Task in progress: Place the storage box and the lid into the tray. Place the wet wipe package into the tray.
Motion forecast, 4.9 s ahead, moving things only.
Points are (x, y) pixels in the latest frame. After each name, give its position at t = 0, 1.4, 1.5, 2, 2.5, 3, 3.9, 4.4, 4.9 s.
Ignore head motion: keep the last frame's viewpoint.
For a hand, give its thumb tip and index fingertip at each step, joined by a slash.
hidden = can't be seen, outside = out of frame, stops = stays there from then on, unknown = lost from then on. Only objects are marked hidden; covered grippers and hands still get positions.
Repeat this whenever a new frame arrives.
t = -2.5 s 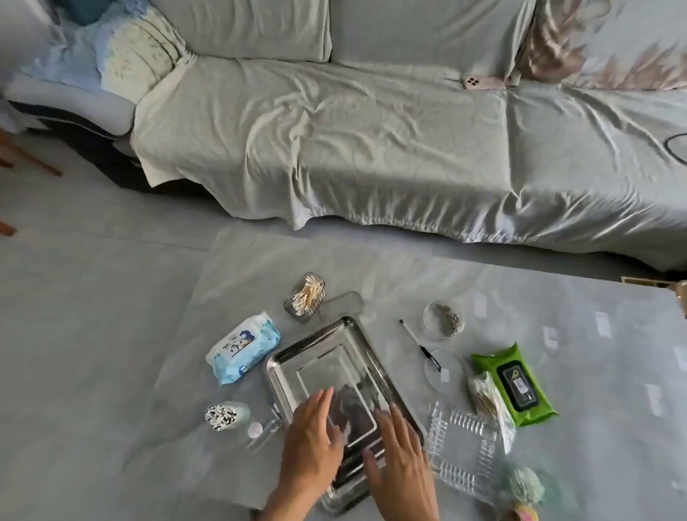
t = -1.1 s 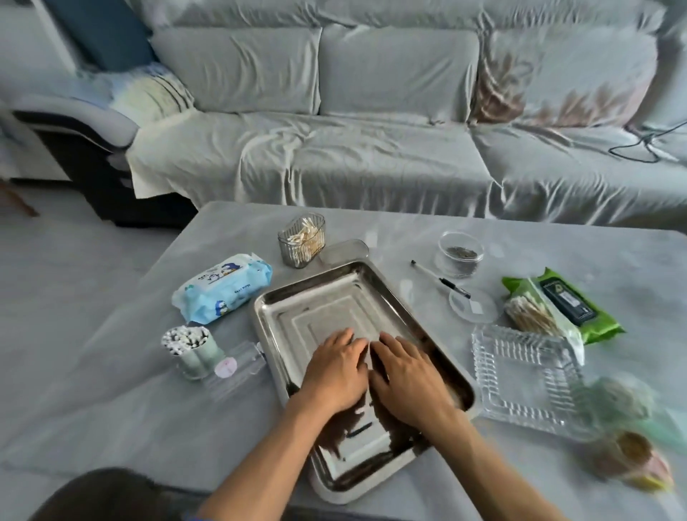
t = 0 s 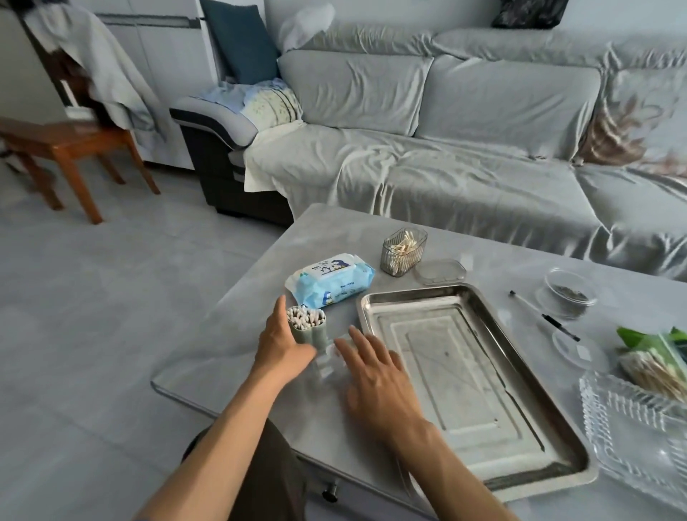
pale green swab holder: (308, 328) (317, 322) (344, 320) (394, 335) (401, 344) (390, 346) (417, 445) (408, 425) (408, 425)
clear holder cover with pink sticker: (331, 363) (383, 333) (413, 328) (474, 320) (446, 317) (393, 339) (412, 423) (410, 411) (410, 411)
left hand: (310, 349)/(281, 298) (338, 331)/(322, 309) (356, 329)/(347, 306) (394, 341)/(390, 324) (404, 344)/(399, 323) (368, 328)/(381, 311) (394, 386)/(375, 354) (389, 378)/(386, 359) (385, 385)/(410, 378)
right hand: (353, 384)/(339, 338) (378, 345)/(400, 325) (409, 337)/(423, 320) (475, 321)/(485, 286) (447, 318)/(453, 273) (390, 343)/(405, 297) (421, 404)/(423, 376) (473, 403)/(468, 379) (627, 492)/(614, 469)

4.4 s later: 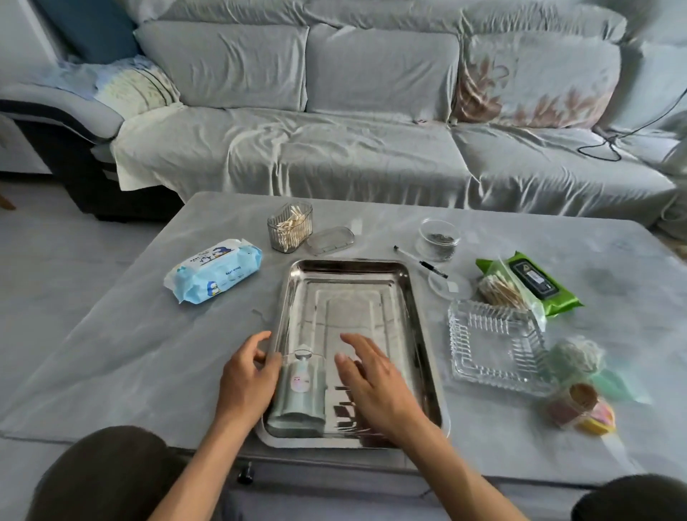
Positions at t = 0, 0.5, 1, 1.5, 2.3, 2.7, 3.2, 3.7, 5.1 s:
stainless steel tray: (352, 346) (371, 344) stops
clear ribbed plastic container: (498, 345) (496, 345) (385, 338) (377, 371) (395, 375) stops
green wet wipe pack: (532, 283) (532, 283) (532, 283) (532, 283) (532, 283) (514, 270) (523, 283) (419, 249) (390, 304)
left hand: (277, 352)/(274, 335) (276, 359)/(299, 347) (275, 356)/(298, 345) (274, 358)/(295, 346) (314, 326)/(308, 302) (464, 318)/(465, 286) (453, 320)/(453, 302) (357, 300)/(348, 268) (366, 323)/(362, 287)
right hand: (344, 355)/(345, 334) (480, 391)/(469, 377) (371, 398)/(359, 378) (355, 414)/(338, 408) (394, 388)/(393, 372) (531, 281)/(526, 270) (529, 296)/(557, 278) (440, 273)/(447, 233) (412, 316)/(414, 281)

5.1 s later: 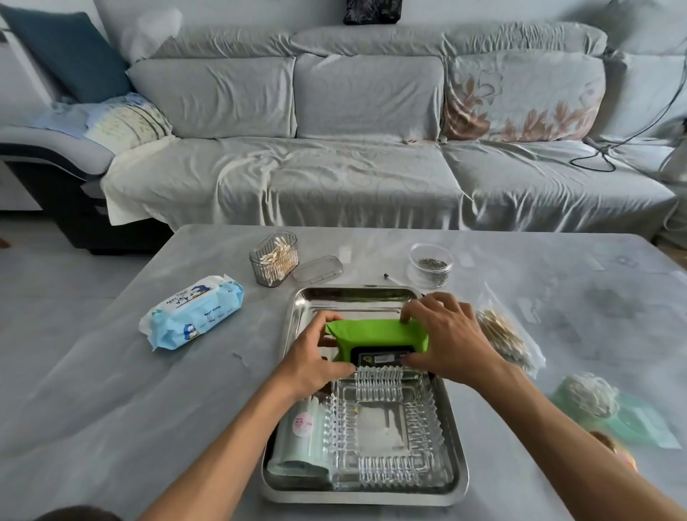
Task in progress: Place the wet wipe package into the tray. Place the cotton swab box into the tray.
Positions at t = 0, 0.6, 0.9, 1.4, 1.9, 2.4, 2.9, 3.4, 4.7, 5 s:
blue and white wet wipe pack: (192, 310) (192, 310) (192, 310) (192, 310) (203, 310) (238, 293) (377, 292) stops
plastic bag of cotton swabs: (506, 337) (506, 337) (506, 337) (506, 337) (506, 337) (506, 337) (506, 337) (506, 337) (417, 352) (374, 408)
left hand: (351, 367)/(345, 326) (342, 344)/(331, 309) (346, 332)/(336, 316) (221, 310)/(219, 296) (196, 311)/(169, 314) (236, 316)/(204, 295) (363, 300)/(342, 250) (358, 287)/(347, 272) (377, 366)/(371, 352) (363, 397)/(353, 374)
right hand: (401, 356)/(401, 316) (390, 321)/(397, 309) (385, 309)/(397, 333) (343, 337)/(338, 319) (336, 338)/(326, 323) (338, 351)/(338, 323) (398, 299)/(406, 272) (422, 290)/(416, 279) (446, 350)/(430, 360) (415, 408)/(404, 412)

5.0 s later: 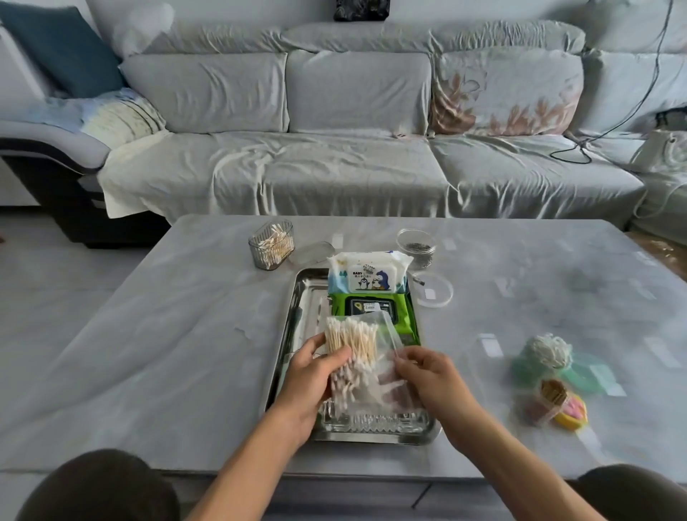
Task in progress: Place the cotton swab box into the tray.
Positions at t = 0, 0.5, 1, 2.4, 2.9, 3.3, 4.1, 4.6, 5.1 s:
plastic bag of cotton swabs: (363, 360) (278, 314) (223, 321) stops
clear oval cotton swab box: (272, 245) (272, 245) (272, 245) (269, 290) (302, 341) (301, 344) (272, 344) (273, 347) (280, 345)
clear oval lid: (311, 255) (311, 255) (311, 255) (351, 292) (364, 315) (340, 300) (287, 325) (287, 328) (304, 326)
left hand: (354, 353)/(345, 336) (267, 309)/(252, 296) (250, 274)/(237, 253) (260, 294)/(253, 279) (286, 331)/(298, 315) (282, 328)/(294, 310) (266, 315)/(274, 307) (264, 315)/(275, 310) (267, 313)/(288, 309)
right hand: (399, 362)/(389, 366) (367, 336)/(362, 339) (303, 286)/(296, 284) (361, 264)/(354, 268) (360, 305)/(351, 299) (343, 301)/(336, 296) (270, 321)/(277, 287) (273, 324)/(275, 292) (297, 293)/(301, 282)

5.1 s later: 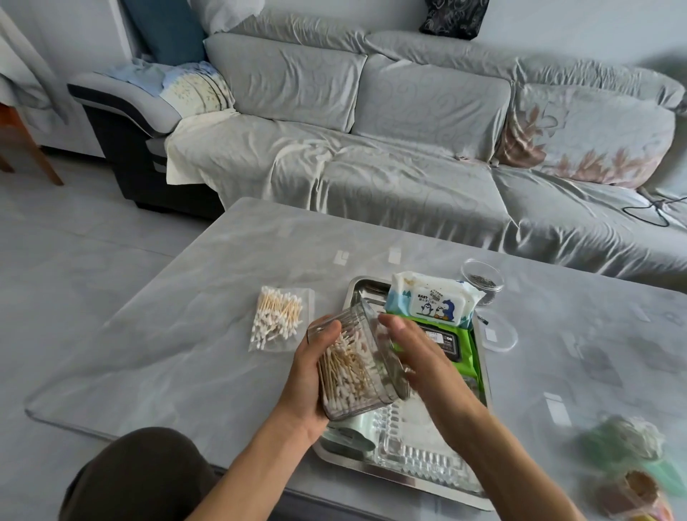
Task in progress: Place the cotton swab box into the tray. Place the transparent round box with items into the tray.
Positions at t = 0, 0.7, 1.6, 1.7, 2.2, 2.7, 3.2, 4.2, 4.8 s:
clear oval cotton swab box: (352, 363) (358, 383) (381, 347) (387, 341) (358, 319) (378, 325) (366, 323) (368, 317) (368, 317)
clear oval lid: (385, 350) (400, 383) (381, 337) (387, 330) (360, 308) (383, 312) (368, 311) stops
transparent round box with metal items: (481, 280) (481, 280) (481, 280) (481, 280) (481, 280) (481, 280) (481, 280) (491, 281) (500, 272)
transparent round lid: (496, 331) (496, 331) (496, 331) (496, 331) (496, 331) (496, 331) (496, 331) (496, 331) (499, 348)
left hand: (346, 326)/(358, 323) (369, 327)/(397, 330) (384, 345)/(381, 333) (391, 363)/(384, 333) (350, 330)/(340, 318) (388, 311)/(362, 325) (372, 319)/(347, 328) (488, 294)/(490, 279) (518, 300)/(478, 295)
right hand: (399, 318)/(386, 301) (401, 319)/(373, 322) (418, 315)/(400, 331) (415, 317)/(396, 330) (431, 314)/(413, 313) (404, 372)/(401, 363) (400, 375)/(398, 364) (490, 362)/(492, 357) (488, 374)/(494, 377)

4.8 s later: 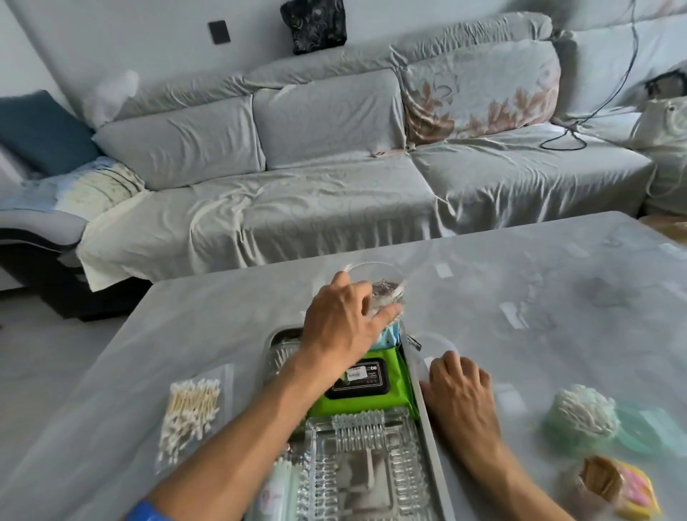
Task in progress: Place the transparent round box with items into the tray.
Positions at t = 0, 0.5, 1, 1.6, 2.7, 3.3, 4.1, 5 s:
transparent round box with metal items: (375, 289) (324, 490) (345, 508) (303, 519) outside outside (336, 480) (351, 484)
transparent round lid: (434, 353) (414, 461) (353, 487) (322, 492) (247, 497) outside (335, 465) (350, 470)
black and white pen: (413, 342) (418, 377) (487, 383) (487, 383) (487, 383) (487, 383) (487, 383) (468, 400)
left hand: (399, 315)/(360, 324) outside outside outside/(274, 430) (206, 484)/(262, 435) outside/(244, 460) (319, 518)/(322, 491) outside/(346, 482)
right hand: (426, 391)/(438, 388) (400, 513)/(430, 462) outside/(350, 445) (321, 486)/(300, 434) outside/(202, 443) outside/(235, 451) (314, 512)/(341, 428) (465, 432)/(466, 417)

